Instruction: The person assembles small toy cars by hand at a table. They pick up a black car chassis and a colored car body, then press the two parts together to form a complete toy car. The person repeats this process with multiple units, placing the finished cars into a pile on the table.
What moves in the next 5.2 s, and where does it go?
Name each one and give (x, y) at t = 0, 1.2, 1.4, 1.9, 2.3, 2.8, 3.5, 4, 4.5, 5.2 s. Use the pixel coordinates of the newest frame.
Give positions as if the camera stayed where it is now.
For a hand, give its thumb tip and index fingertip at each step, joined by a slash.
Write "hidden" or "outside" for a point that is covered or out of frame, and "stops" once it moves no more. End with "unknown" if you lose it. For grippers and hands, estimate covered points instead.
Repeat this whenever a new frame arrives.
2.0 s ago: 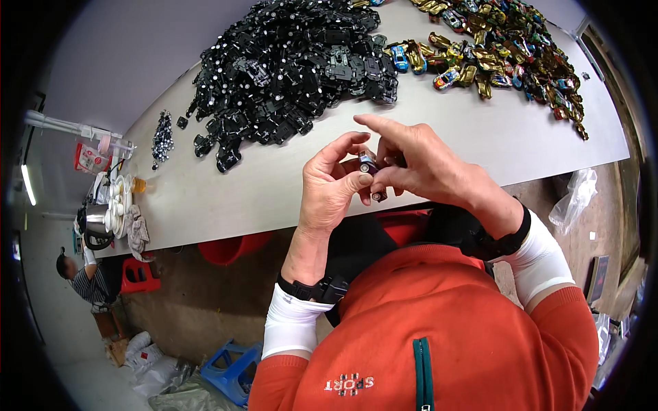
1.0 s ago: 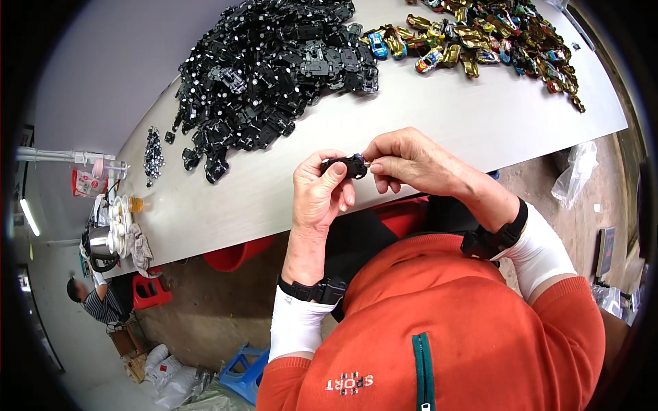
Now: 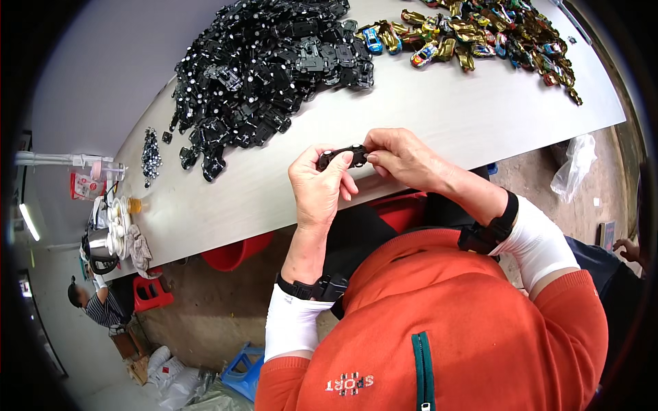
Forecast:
small toy car with black underside: (342, 157) (359, 170) (357, 167) (357, 166) (360, 166) (369, 175) hidden hidden hidden hidden
small dark-handled screwdriver: hidden hidden hidden hidden hidden (417, 147) hidden hidden hidden (384, 123)
black toy car chassis: hidden hidden hidden hidden hidden hidden hidden hidden (320, 95) (341, 152)
multicolored toy car body: (425, 53) (425, 53) (425, 53) (425, 53) (425, 53) (425, 53) (425, 53) (422, 43) (412, 79) (352, 135)
left hand: (348, 154)/(343, 151) (365, 169)/(370, 161) (363, 166)/(366, 158) (362, 165)/(364, 158) (365, 163)/(369, 160) (372, 172)/(377, 172) (403, 204)/(395, 186) (337, 101)/(341, 78) (317, 98)/(319, 80) (323, 130)/(348, 139)
right hand: (371, 156)/(369, 162) (381, 165)/(377, 170) (377, 157)/(374, 155) (374, 159)/(373, 162) (376, 153)/(374, 158) (407, 129)/(402, 135) (450, 70)/(438, 58) (427, 54)/(422, 40) (415, 88)/(413, 74) (367, 140)/(356, 127)

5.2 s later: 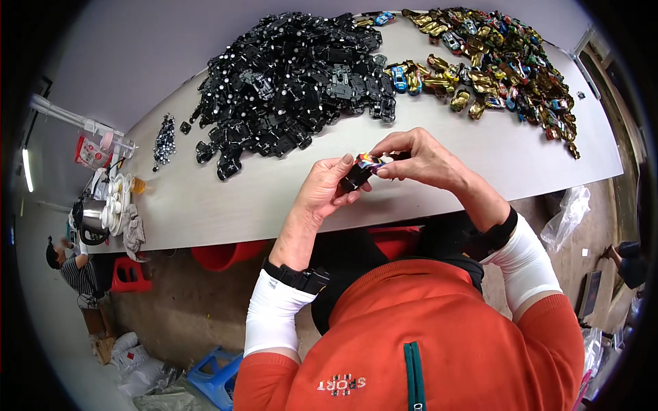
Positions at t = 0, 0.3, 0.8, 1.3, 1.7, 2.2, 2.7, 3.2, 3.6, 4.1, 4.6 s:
small dark-handled screwdriver: (399, 156) (391, 153) (392, 160) (394, 167) (389, 182) (402, 172) (415, 162) (398, 179) (393, 184) (388, 190) hidden
black toy car chassis: (356, 176) (345, 158) (332, 168) (342, 172) (353, 173) (359, 177) (361, 180) (363, 180) (364, 177) (357, 190) (359, 185)
multicolored toy car body: (370, 162) (364, 148) (377, 155) (369, 162) (361, 172) (361, 175) (362, 177) (364, 183) (365, 179) (360, 190) (362, 185)
left hand: (344, 153)/(363, 165) (337, 168)/(337, 148) (315, 174)/(325, 152) (333, 174)/(336, 155) (348, 180)/(348, 156) (356, 185)/(355, 160) (349, 183)/(355, 156) (360, 189)/(355, 174) (365, 178)/(365, 164) (355, 186)/(357, 177) (362, 185)/(361, 177)
right hand: (382, 169)/(373, 156) (366, 164)/(361, 150) (375, 164)/(368, 148) (367, 176)/(364, 157) (365, 189)/(354, 155) (370, 193)/(358, 167) (381, 176)/(376, 142) (373, 195)/(374, 180) (383, 183)/(381, 175) (387, 188)/(375, 189) (381, 184)/(373, 187)

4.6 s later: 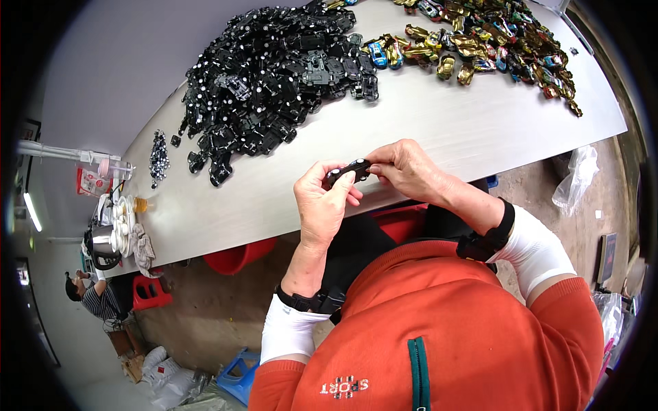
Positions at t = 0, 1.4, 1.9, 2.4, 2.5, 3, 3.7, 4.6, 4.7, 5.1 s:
small dark-handled screwdriver: hidden (391, 170) (385, 184) (404, 166) (407, 163) (423, 147) hidden hidden hidden hidden
black toy car chassis: (347, 173) (338, 162) (345, 180) (349, 176) (348, 176) (388, 223) hidden hidden hidden hidden
multicolored toy car body: (349, 173) (338, 161) (347, 176) (350, 175) (349, 175) (390, 223) hidden hidden hidden hidden
black toy car chassis: (370, 88) (370, 88) (370, 88) (370, 88) (370, 88) (370, 88) (370, 88) (355, 122) (347, 121) (344, 123)
left hand: (350, 172)/(348, 164) (337, 155)/(341, 151) (351, 179)/(358, 172) (351, 175)/(358, 173) (351, 174)/(358, 174) (386, 228)/(393, 225) (392, 248)/(389, 228) (344, 121)/(347, 111) (346, 124)/(347, 114) (338, 131)/(337, 123)
right hand: (371, 168)/(363, 172) (378, 163)/(366, 162) (364, 172)/(364, 178) (365, 169)/(362, 177) (364, 168)/(362, 176) (409, 130)/(401, 138) (373, 111)/(385, 89) (365, 125)/(364, 117) (361, 117)/(363, 115) (358, 121)/(360, 120)

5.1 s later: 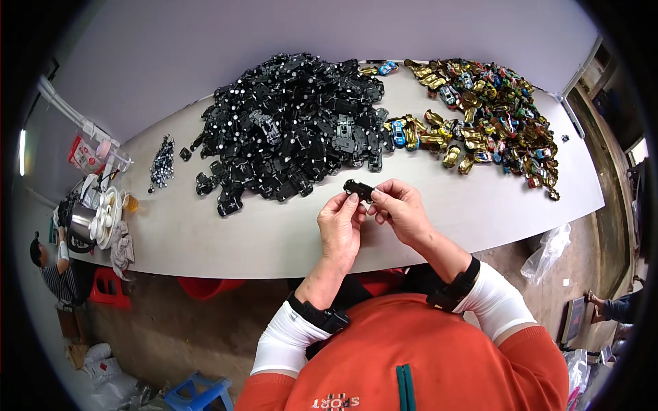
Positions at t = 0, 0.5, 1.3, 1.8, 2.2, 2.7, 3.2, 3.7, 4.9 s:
small dark-handled screwdriver: hidden (475, 178) (445, 192) (416, 205) (409, 213) (402, 227) (402, 251) (393, 232) (382, 220)
black toy car chassis: (360, 190) (354, 206) (352, 214) (356, 217) (358, 218) (367, 218) (373, 236) (355, 221) (353, 217)
gold toy car body with orange markings: (466, 164) (467, 167) (419, 205) (389, 208) (381, 214) (374, 218) (371, 233) (358, 226) (358, 218)
left hand: (355, 197)/(354, 190) (348, 201)/(355, 194) (347, 215)/(353, 200) (351, 222)/(356, 203) (357, 226)/(357, 204) (373, 234)/(370, 209) (378, 245)/(374, 220) (357, 217)/(351, 213) (354, 210)/(350, 213)
right hand: (375, 193)/(376, 192) (466, 174)/(465, 165) (418, 196)/(428, 188) (389, 211)/(385, 202) (384, 219)/(381, 209) (379, 235)/(373, 206) (386, 246)/(368, 218) (371, 241)/(368, 217) (382, 222)/(378, 224)

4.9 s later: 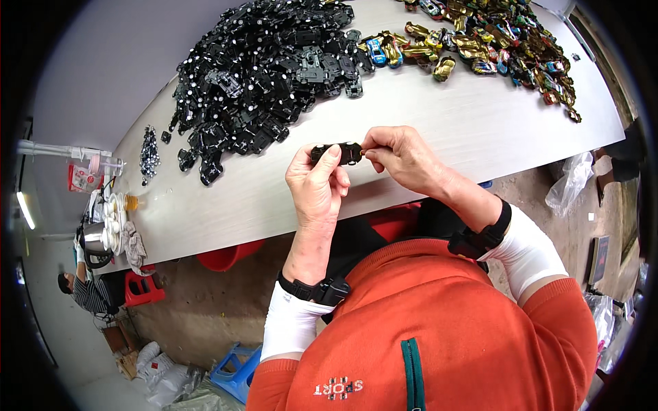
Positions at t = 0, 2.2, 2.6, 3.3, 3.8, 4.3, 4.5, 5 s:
small dark-handled screwdriver: (368, 152) (376, 178) hidden hidden (412, 129) hidden hidden hidden
black toy car chassis: (336, 154) (347, 177) (348, 173) (354, 157) (382, 225) hidden hidden hidden
gold toy car body with orange markings: (338, 155) (350, 173) (351, 171) (356, 156) (382, 223) hidden hidden hidden
left hand: (331, 147)/(327, 151) (353, 176)/(358, 169) (356, 174)/(361, 167) (357, 153)/(364, 150) (385, 222)/(387, 221) (380, 223)/(386, 209) (315, 89)/(322, 90) (329, 80)/(343, 85)
right hand: (368, 154)/(364, 158) (375, 173)/(367, 177) (371, 168)/(368, 173) (371, 146)/(369, 155) (402, 124)/(392, 124) (386, 119)/(395, 109) (332, 100)/(345, 74) (360, 70)/(361, 74)

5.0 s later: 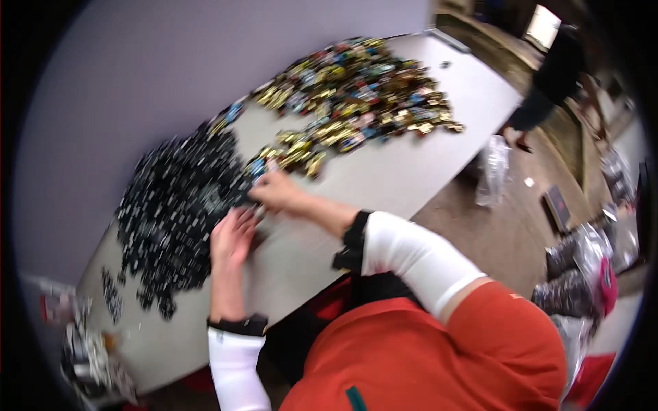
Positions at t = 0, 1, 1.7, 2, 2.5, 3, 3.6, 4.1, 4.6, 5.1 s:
black toy car chassis: hidden (219, 232) (249, 238) (249, 249) (241, 255) (234, 261) (231, 272) (232, 267) (236, 269) (236, 272)
gold toy car body with blue markings: (316, 164) (311, 166) (292, 190) (292, 224) (261, 208) (260, 210) (275, 212) (248, 250) (245, 258) (234, 269)
left hand: (229, 211)/(242, 210) (206, 229)/(216, 218) (235, 235)/(245, 223) (235, 247)/(245, 234) (228, 258)/(237, 238) (217, 261)/(232, 247) (215, 268)/(232, 254) (218, 271)/(224, 253) (227, 273)/(227, 255) (242, 278)/(229, 258)
right hand: (249, 195)/(252, 196) (316, 168)/(313, 165) (293, 181)/(294, 184) (287, 217)/(288, 219) (285, 208)/(290, 201) (264, 210)/(259, 201) (287, 199)/(269, 209) (255, 252)/(252, 247) (254, 264)/(251, 256) (254, 276)/(240, 259)

